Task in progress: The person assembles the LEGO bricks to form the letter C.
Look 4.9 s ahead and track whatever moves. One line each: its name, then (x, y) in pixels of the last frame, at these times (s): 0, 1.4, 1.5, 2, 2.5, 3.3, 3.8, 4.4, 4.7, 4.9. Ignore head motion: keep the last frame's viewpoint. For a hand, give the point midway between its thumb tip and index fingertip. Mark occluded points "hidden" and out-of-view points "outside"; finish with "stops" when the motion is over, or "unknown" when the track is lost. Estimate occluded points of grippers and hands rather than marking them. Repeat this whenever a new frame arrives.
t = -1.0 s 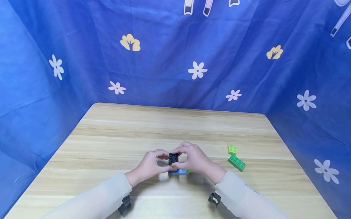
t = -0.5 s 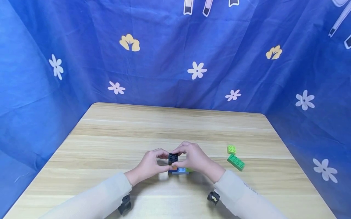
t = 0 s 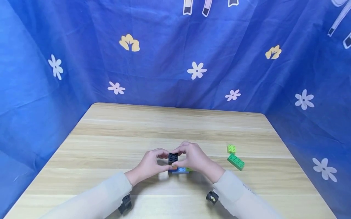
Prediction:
long green brick: (236, 161) (236, 161) (236, 161) (236, 161) (236, 161) (237, 161) (229, 154) (202, 149) (191, 151) (188, 152)
right hand: (162, 160) (177, 156) (182, 155) (212, 155) (227, 160) (228, 162) (219, 156) (192, 151) (181, 153) (177, 154)

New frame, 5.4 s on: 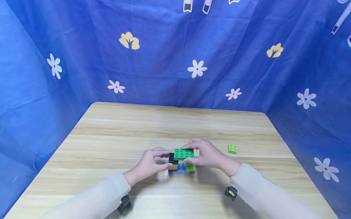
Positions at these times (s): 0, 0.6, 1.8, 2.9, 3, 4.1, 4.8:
small lime brick: (232, 148) (232, 148) (232, 148) (232, 148) (232, 148) (232, 149) (212, 151)
right hand: (173, 156) (174, 157) (174, 157) (205, 150) (210, 149) (221, 149) (201, 152)

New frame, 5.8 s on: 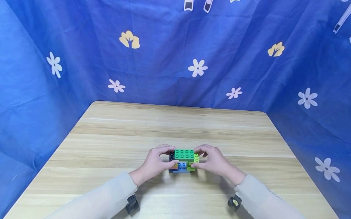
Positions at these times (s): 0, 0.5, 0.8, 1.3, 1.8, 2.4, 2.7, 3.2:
left hand: (168, 157) (169, 157) (169, 157) (169, 157) (169, 157) (164, 160) (162, 161) unknown

